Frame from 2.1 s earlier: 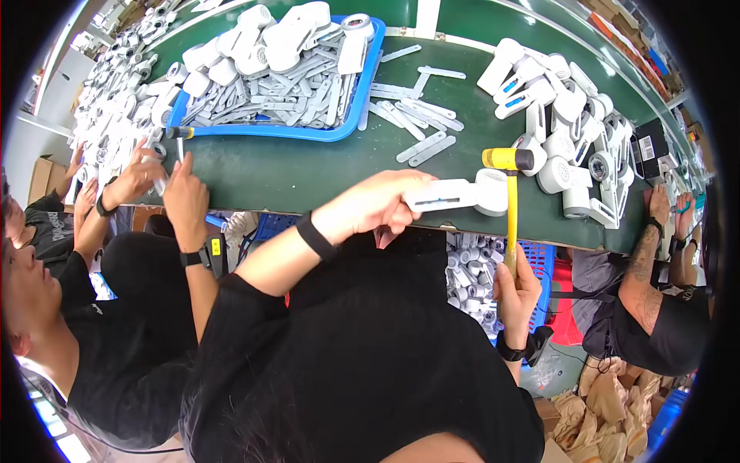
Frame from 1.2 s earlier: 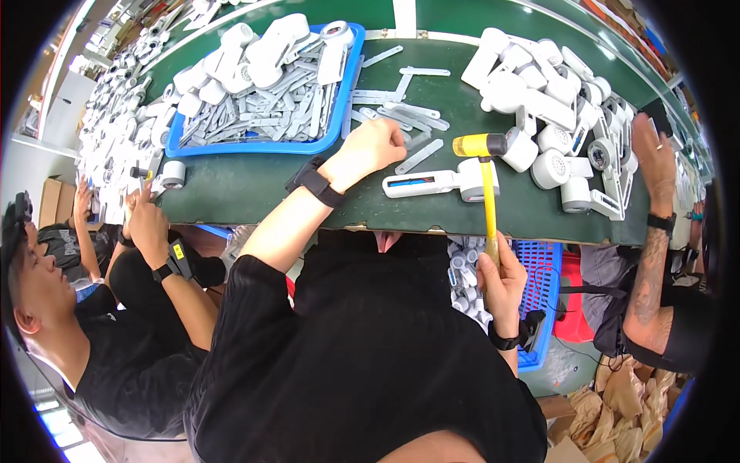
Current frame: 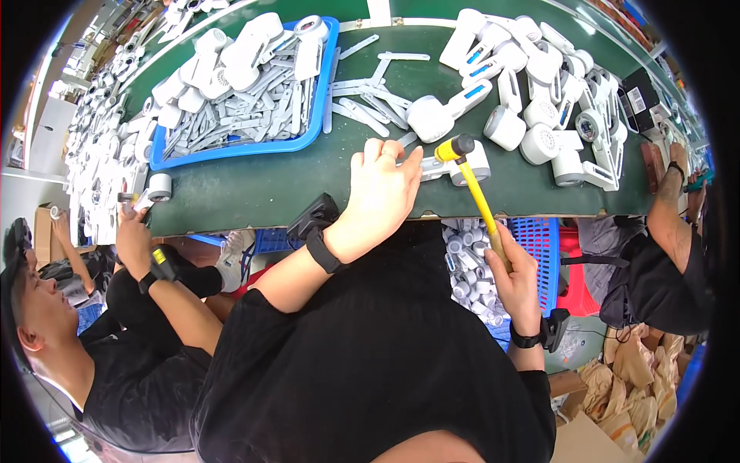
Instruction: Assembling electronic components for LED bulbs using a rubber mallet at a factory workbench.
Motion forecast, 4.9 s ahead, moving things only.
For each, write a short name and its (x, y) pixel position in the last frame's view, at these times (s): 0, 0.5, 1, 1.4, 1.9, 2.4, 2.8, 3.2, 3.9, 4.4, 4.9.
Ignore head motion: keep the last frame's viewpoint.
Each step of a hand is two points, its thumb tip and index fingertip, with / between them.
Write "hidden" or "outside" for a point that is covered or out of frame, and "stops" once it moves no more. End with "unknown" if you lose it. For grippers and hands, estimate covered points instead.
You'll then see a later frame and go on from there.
yellow rubber mallet: (474, 185) (475, 180) (477, 180) (481, 173) (461, 189) (448, 190) (425, 185) (425, 186) (453, 190) (478, 181) (517, 152)
white handheld fan body: (442, 168) (443, 168) (442, 166) (442, 169) (437, 169) (434, 167) (430, 166) (429, 167) (425, 169) (434, 163) (343, 48)
gray plastic cover strip: (425, 167) (425, 167) (426, 164) (419, 167) (408, 170) (406, 171) (409, 170) (407, 170) (407, 171) hidden hidden
left hand: (415, 174)/(420, 151) (416, 173)/(423, 156) (414, 168)/(420, 153) (418, 176)/(413, 154) (407, 182)/(400, 166) (407, 183)/(399, 168) (392, 189)/(385, 168) (391, 191)/(383, 172) (390, 190)/(384, 168) (409, 178)/(423, 146) (318, 75)/(328, 65)
right hand: (491, 251)/(501, 220) (505, 247)/(509, 213) (505, 245)/(507, 213) (507, 242)/(512, 207) (493, 258)/(497, 223) (483, 261)/(485, 229) (472, 252)/(473, 216) (463, 258)/(460, 224) (482, 255)/(487, 224) (497, 247)/(503, 216) (505, 227)/(511, 199)

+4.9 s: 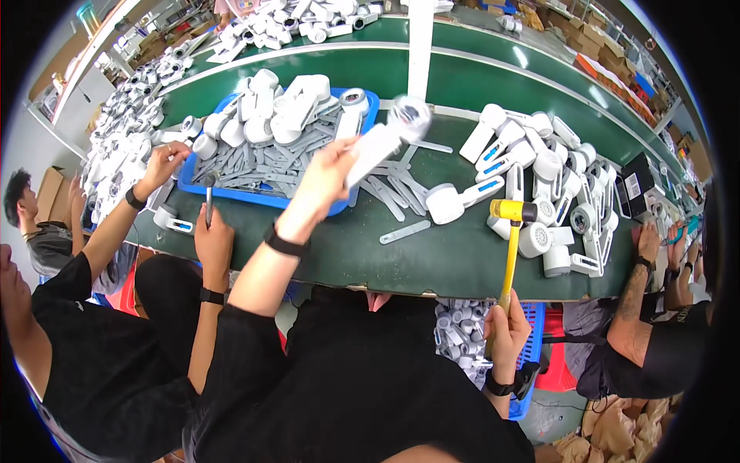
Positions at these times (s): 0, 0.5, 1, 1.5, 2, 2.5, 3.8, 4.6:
yellow rubber mallet: (513, 243) (520, 250) (524, 256) (499, 254) (489, 249) (488, 249) (468, 258) (459, 246)
white handheld fan body: (385, 139) (364, 74) (364, 74) (364, 74) (364, 74) (364, 74) hidden hidden
white handheld fan body: (464, 198) (464, 198) (461, 182) (443, 239) (412, 246) stops
gray plastic cover strip: (405, 231) (405, 231) (405, 231) (405, 231) (405, 231) (387, 209) (404, 249) (403, 247)
left hand: (356, 154)/(364, 144) (423, 122)/(424, 105) (466, 187)/(468, 176) (419, 271)/(431, 266) (386, 224)/(396, 214) (385, 208)/(380, 208) (398, 256)/(402, 234) (399, 257)/(399, 234)
right hand: (495, 308)/(503, 284) (500, 311)/(509, 288) (502, 318)/(512, 294) (483, 317)/(493, 292) (476, 313)/(483, 288) (475, 314)/(483, 290) (466, 323)/(473, 297) (478, 308)/(481, 280)

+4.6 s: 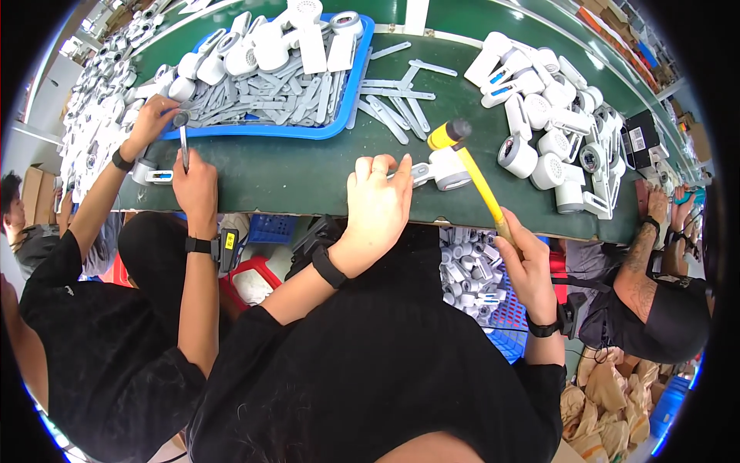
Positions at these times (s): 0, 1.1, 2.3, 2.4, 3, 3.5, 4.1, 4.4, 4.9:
yellow rubber mallet: (474, 174) (449, 192) (415, 202) (416, 202) (424, 195) (466, 190) (475, 192) (492, 182) (480, 174)
gray plastic cover strip: (414, 172) (399, 181) (408, 174) (409, 176) (402, 180) (403, 181) (405, 180) hidden hidden
left hand: (408, 185)/(407, 160) (402, 195)/(388, 179) (388, 199)/(381, 179) (388, 199)/(381, 179) (386, 199)/(380, 181) (387, 200)/(383, 182) (389, 199)/(387, 178) (378, 170)/(394, 170) (388, 129)/(367, 130)
right hand: (495, 242)/(498, 212) (483, 256)/(484, 225) (467, 259)/(467, 225) (465, 262)/(465, 227) (459, 263)/(457, 229) (487, 259)/(493, 227) (494, 253)/(498, 224) (496, 251)/(501, 222) (488, 244)/(491, 215)

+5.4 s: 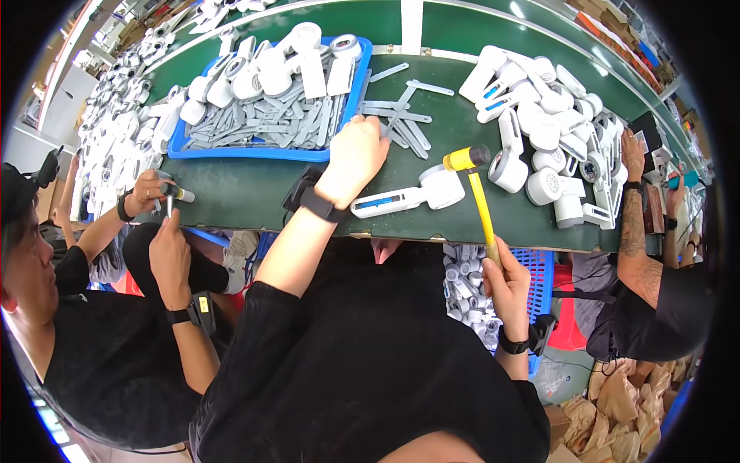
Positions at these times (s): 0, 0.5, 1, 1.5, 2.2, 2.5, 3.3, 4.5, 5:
yellow rubber mallet: (479, 194) (472, 207) (472, 208) (455, 211) (461, 204) (459, 202) (442, 211) (401, 224) (428, 220)
gray plastic cover strip: (391, 134) (399, 194) (402, 196) (403, 197) (400, 195) (402, 195) (394, 199) (398, 201) (392, 204)
left hand: (386, 145)/(373, 140) (389, 194)/(397, 178) (393, 200)/(399, 183) (395, 201)/(398, 182) (397, 198)/(401, 184) (396, 198)/(401, 184) (392, 212)/(387, 197) (380, 219)/(372, 197) (378, 222)/(372, 201)
right hand: (485, 262)/(490, 234) (483, 274)/(487, 246) (482, 277)/(487, 249) (476, 274)/(480, 245) (487, 266)/(491, 236) (489, 264)/(491, 232) (473, 280)/(477, 245) (449, 276)/(445, 244) (463, 279)/(461, 249)

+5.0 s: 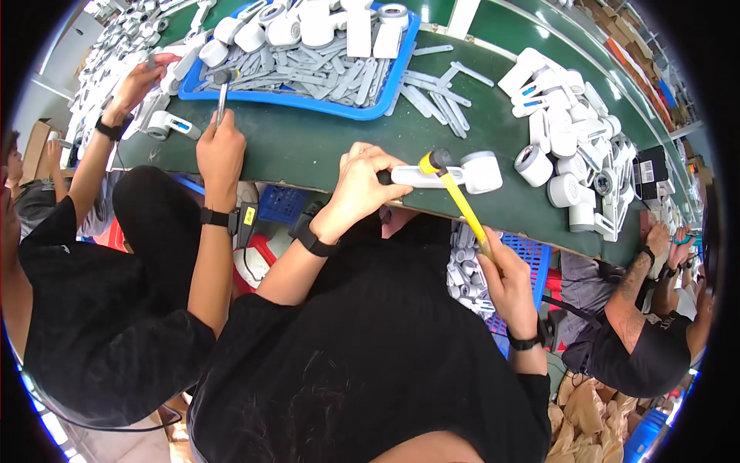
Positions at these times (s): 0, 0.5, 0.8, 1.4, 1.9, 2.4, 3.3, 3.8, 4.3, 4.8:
yellow rubber mallet: (458, 198) (461, 200) (461, 201) (443, 192) (469, 197) (462, 202) (457, 189) (539, 191) (528, 187) (527, 174)
white handheld fan body: (452, 176) (455, 172) (455, 174) (454, 174) (455, 173) (458, 169) (460, 169) (460, 185) (458, 171) (446, 123)
left hand: (405, 193)/(402, 170) (410, 186)/(409, 167) (409, 190)/(406, 169) (407, 189)/(406, 166) (409, 189)/(410, 166) (410, 186)/(406, 165) (410, 187)/(408, 163) (405, 188)/(419, 173) (413, 198)/(416, 169) (379, 134)/(405, 130)
right hand: (484, 262)/(486, 232) (489, 265)/(493, 232) (491, 265)/(495, 233) (471, 259)/(473, 227) (491, 269)/(498, 237) (484, 260)/(491, 230) (477, 249)/(482, 220) (512, 250)/(517, 225) (506, 244)/(510, 220) (506, 232)/(510, 208)

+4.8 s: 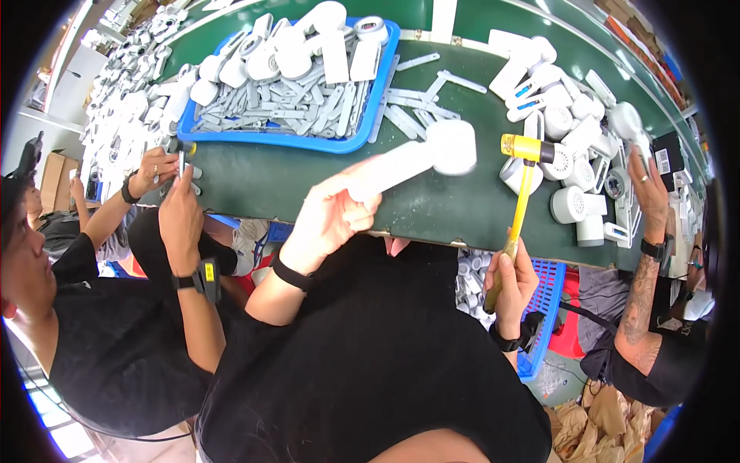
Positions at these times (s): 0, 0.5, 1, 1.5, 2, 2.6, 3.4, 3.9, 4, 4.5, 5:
yellow rubber mallet: (525, 189) (542, 192) (548, 202) (544, 202) (540, 179) (539, 187) (555, 171) (554, 173) (552, 174) (556, 175) (548, 184)
white handheld fan body: (415, 159) (395, 12) outside outside outside outside outside outside outside hidden hidden
white handheld fan body: hidden (428, 91) (422, 90) (469, 133) (460, 189) stops
white handheld fan body: (520, 45) (520, 45) (520, 45) (520, 45) (520, 45) (498, 25) (458, 113) (470, 147) stops
gray plastic cover strip: hidden hidden (382, 162) (382, 162) (382, 162) (382, 162) (382, 162) (382, 162) (382, 162) (379, 158) (436, 192)
left hand: (354, 172)/(385, 161) (374, 11)/(368, 7) (403, 81)/(425, 80) (472, 155)/(456, 142) (489, 114)/(468, 105) (481, 33)/(475, 27) (438, 137)/(421, 117) (424, 173)/(425, 155) (394, 178)/(397, 161) (377, 170)/(371, 165) (432, 212)/(429, 183)
right hand: (504, 255)/(509, 227) (516, 257)/(525, 229) (520, 264)/(528, 239) (516, 266)/(525, 240) (515, 241)/(523, 215) (510, 235)/(522, 210) (527, 228)/(533, 202) (527, 231)/(534, 205) (528, 230)/(534, 205) (529, 231)/(534, 206) (521, 244)/(526, 218)

